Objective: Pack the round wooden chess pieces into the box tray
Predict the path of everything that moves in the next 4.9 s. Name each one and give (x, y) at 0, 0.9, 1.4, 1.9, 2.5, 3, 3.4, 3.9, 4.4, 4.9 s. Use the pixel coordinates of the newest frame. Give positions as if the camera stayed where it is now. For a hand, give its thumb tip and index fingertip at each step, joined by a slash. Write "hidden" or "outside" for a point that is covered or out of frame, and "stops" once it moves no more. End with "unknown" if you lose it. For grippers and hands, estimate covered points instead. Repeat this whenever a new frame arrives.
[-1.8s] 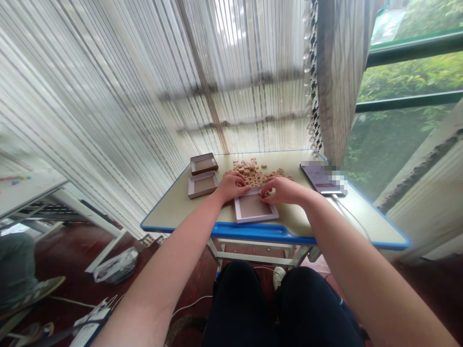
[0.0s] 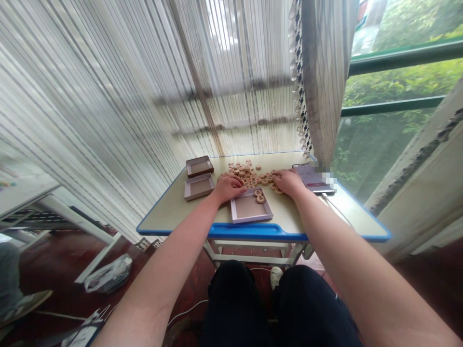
right hand: (274, 175)/(273, 174) (267, 170)/(266, 168) (262, 176)/(259, 171) (260, 191)/(255, 186) (260, 191)/(256, 186) (280, 176)/(278, 176) (284, 179)/(281, 177) (278, 180)/(277, 181) (273, 187)/(274, 185) (287, 181)/(284, 179)

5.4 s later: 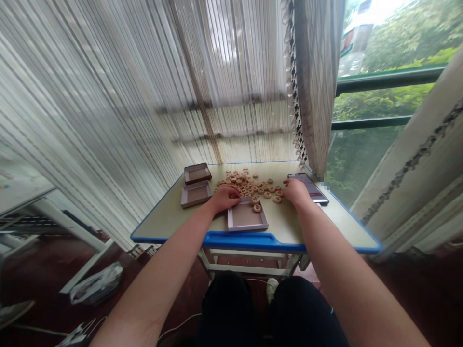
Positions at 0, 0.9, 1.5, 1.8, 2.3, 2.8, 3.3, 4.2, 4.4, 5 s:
left hand: (241, 199)/(241, 199) (239, 196)/(239, 196) (239, 197)/(238, 197) (238, 197)/(237, 198) (240, 197)/(237, 197) (239, 198)/(238, 198) (239, 197)/(238, 198) (240, 186)/(239, 191) unknown
right hand: (287, 191)/(283, 182) (261, 194)/(263, 193) (263, 200)/(261, 198) (265, 202)/(261, 198) (264, 200)/(260, 196) (257, 207)/(257, 201) (255, 208)/(256, 203) (256, 191)/(256, 185) stops

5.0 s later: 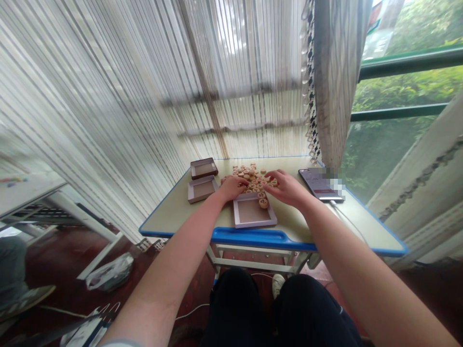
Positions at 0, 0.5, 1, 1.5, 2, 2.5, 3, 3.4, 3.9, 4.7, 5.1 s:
round wooden chess piece: hidden (245, 178) (253, 197) (250, 203) (260, 213) (263, 209) stops
left hand: (245, 186)/(248, 184) (249, 186)/(249, 178) (252, 201)/(255, 200) (242, 190)/(248, 188) (248, 194)/(247, 194) (251, 194)/(244, 195) (253, 196)/(244, 195) (254, 196)/(244, 196) (254, 195)/(244, 195) (253, 195)/(244, 196) (243, 179)/(241, 189)
right hand: (265, 186)/(265, 177) (266, 192)/(263, 188) (268, 192)/(264, 190) (256, 201)/(252, 197) (260, 217)/(259, 213) (265, 214)/(263, 215) (266, 214)/(264, 213) (268, 211)/(265, 210) (267, 211)/(266, 210) (265, 201)/(263, 202) (264, 198)/(264, 196)

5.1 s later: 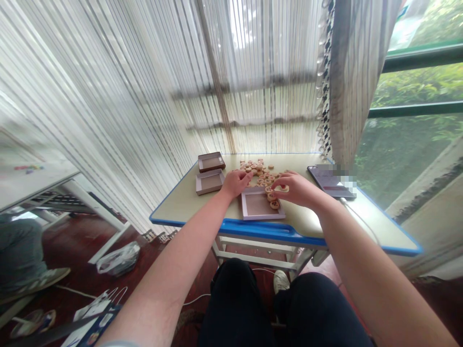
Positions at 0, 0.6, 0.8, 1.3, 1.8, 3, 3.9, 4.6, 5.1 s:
left hand: (252, 173)/(249, 184) (239, 181)/(248, 179) (245, 177)/(248, 179) (246, 171)/(246, 181) (248, 174)/(245, 167) (247, 176)/(244, 173) (246, 180)/(248, 186) (246, 176)/(248, 185) (248, 182)/(249, 183)
right hand: (273, 192)/(272, 191) (275, 182)/(269, 184) (279, 184)/(274, 186) (279, 187)/(276, 186) (281, 189)/(278, 184) (275, 206)/(272, 204) (278, 192)/(277, 187) (276, 174)/(272, 183) (279, 189)/(277, 183)

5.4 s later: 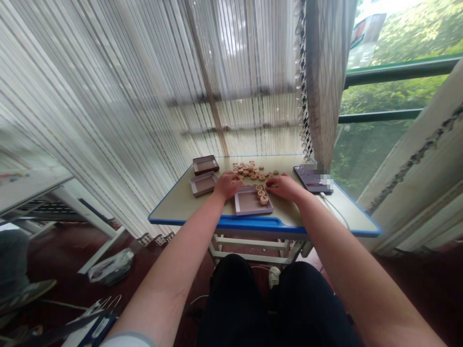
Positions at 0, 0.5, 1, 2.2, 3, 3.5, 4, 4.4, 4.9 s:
round wooden chess piece: (269, 183) (254, 200) (254, 206) (264, 206) stops
left hand: (240, 181)/(241, 182) (239, 181)/(240, 180) (240, 179)/(239, 182) (246, 185)/(242, 185) (243, 185)/(241, 185) (242, 186)/(244, 187) (230, 180)/(237, 179) stops
right hand: (268, 187)/(267, 186) (253, 207)/(252, 202) (256, 209)/(253, 205) (264, 210)/(264, 211) (273, 195)/(266, 196) (285, 188)/(281, 186) (279, 187)/(276, 184) (288, 186)/(286, 180) (277, 187)/(275, 184)

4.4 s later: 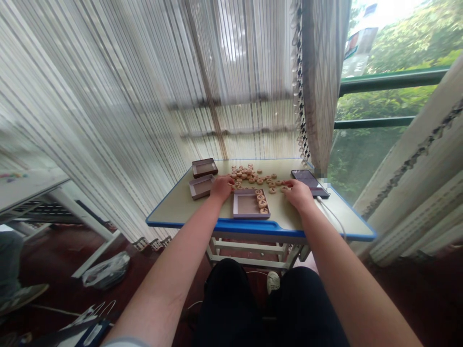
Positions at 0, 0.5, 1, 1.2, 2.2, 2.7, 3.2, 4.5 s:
left hand: (229, 185)/(235, 184) (230, 186)/(236, 187) (226, 183)/(233, 177) (219, 178)/(225, 171) (228, 175)/(231, 175) (231, 184)/(235, 183) stops
right hand: (286, 189)/(284, 184) (275, 190)/(273, 188) (283, 191)/(279, 184) (283, 189)/(280, 181) (288, 190)/(289, 178) (284, 189)/(282, 181) (280, 188)/(281, 189) (274, 188)/(274, 184)

